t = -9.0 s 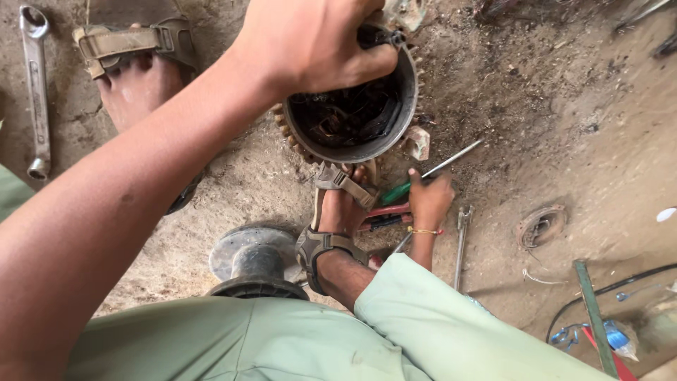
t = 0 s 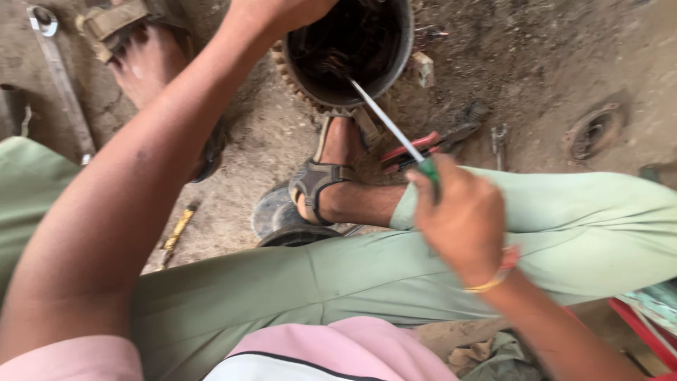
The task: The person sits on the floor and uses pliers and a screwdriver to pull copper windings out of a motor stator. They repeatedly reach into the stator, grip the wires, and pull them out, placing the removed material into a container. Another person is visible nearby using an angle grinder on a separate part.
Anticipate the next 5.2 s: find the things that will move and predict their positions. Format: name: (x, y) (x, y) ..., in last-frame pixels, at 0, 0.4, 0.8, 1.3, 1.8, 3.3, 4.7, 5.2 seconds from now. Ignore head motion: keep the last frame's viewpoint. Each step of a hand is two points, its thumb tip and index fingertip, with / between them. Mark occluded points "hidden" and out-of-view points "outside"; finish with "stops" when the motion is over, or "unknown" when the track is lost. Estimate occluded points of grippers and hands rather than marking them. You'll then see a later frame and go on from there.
ribbed motor stator housing: hidden (344, 36) (347, 36) (346, 40) (325, 29) hidden (348, 0) outside
green-handled screwdriver: (410, 150) (365, 154) (356, 162) (353, 108) (354, 67) (489, 250) (435, 117) (435, 117)
right hand: (410, 165)/(430, 161) (388, 188)/(402, 162) (351, 200)/(363, 182) (338, 143)/(360, 126) (364, 32)/(386, 24) (476, 291)/(478, 280) outside outside

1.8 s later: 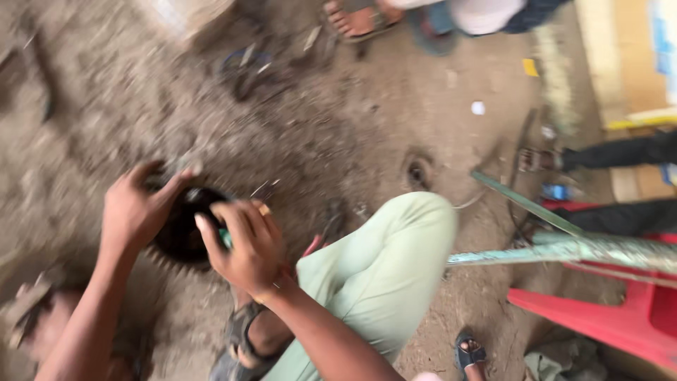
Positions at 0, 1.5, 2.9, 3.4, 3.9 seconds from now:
ribbed motor stator housing: (193, 228) hidden (193, 210) (184, 209) (147, 199)
green-handled screwdriver: (224, 237) (372, 295) (306, 231) stops
right hand: (199, 226)/(208, 217) (333, 326)/(327, 319) (227, 184)/(232, 168) (221, 162)/(226, 158) (154, 119)/(166, 122)

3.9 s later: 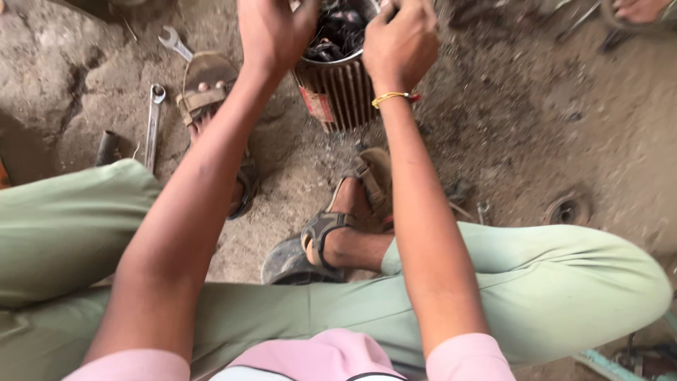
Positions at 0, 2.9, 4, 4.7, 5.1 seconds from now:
ribbed motor stator housing: (336, 69) hidden (331, 16) (357, 15) outside
long steel rod: (482, 214) (461, 267) (441, 148) (476, 126) (464, 91)
right hand: outside/(397, 5) (457, 261)/(475, 259) (460, 142)/(461, 134) (466, 85)/(468, 70) (443, 53)/(440, 48)

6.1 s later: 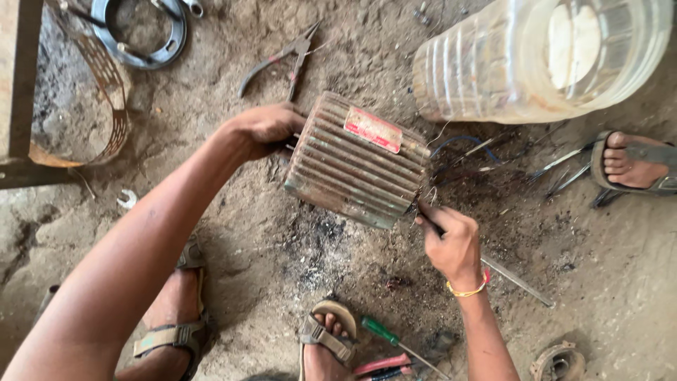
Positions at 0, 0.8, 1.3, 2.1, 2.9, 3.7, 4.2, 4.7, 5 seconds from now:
ribbed motor stator housing: (360, 161) (358, 161) (355, 162) (361, 160) (344, 157) (353, 183) (346, 236) (339, 205) (339, 205)
long steel rod: (450, 237) (451, 234) (447, 235) (450, 236) (460, 234) (462, 267) (438, 322) (387, 323) (386, 318)
left hand: (317, 130)/(319, 141) (320, 132)/(318, 140) (313, 131)/(316, 139) (308, 129)/(316, 132) (289, 125)/(300, 131) (392, 137)/(355, 133) (377, 195)/(352, 194) (393, 337)/(424, 337) (377, 318)/(383, 314)
right hand: (423, 215)/(421, 202) (417, 208)/(418, 203) (414, 212)/(409, 207) (425, 208)/(427, 220) (403, 201)/(408, 191) (395, 221)/(403, 214) (385, 276)/(393, 256) (321, 248)/(337, 237) (319, 253)/(332, 237)

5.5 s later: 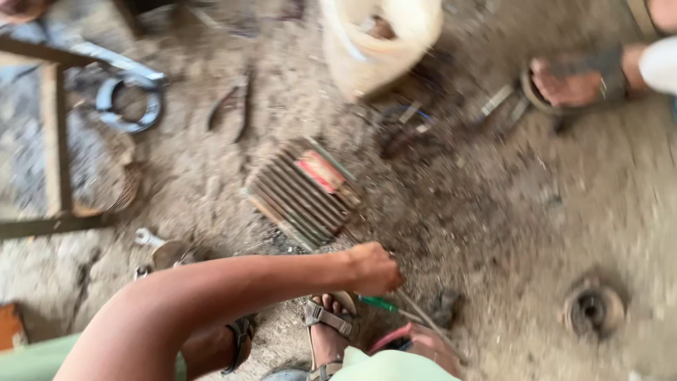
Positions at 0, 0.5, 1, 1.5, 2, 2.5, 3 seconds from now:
ribbed motor stator housing: (301, 194) (301, 194) (298, 183) (302, 173) (302, 168) (305, 159) (304, 161)
long steel rod: (415, 309) (396, 282) (454, 236) (446, 240) (436, 243) (450, 238) (454, 240)
left hand: (388, 292)/(378, 282) (354, 257)/(375, 229) (329, 245)/(367, 180) (388, 220)/(391, 200) (379, 213)/(367, 202) (388, 205)/(380, 196) (389, 209)/(383, 196)
right hand: (444, 314)/(444, 311) (526, 276)/(523, 272) (528, 247)/(527, 243) (511, 253)/(502, 254) (504, 260)/(492, 258) (539, 290)/(542, 277) (412, 319)/(425, 307)

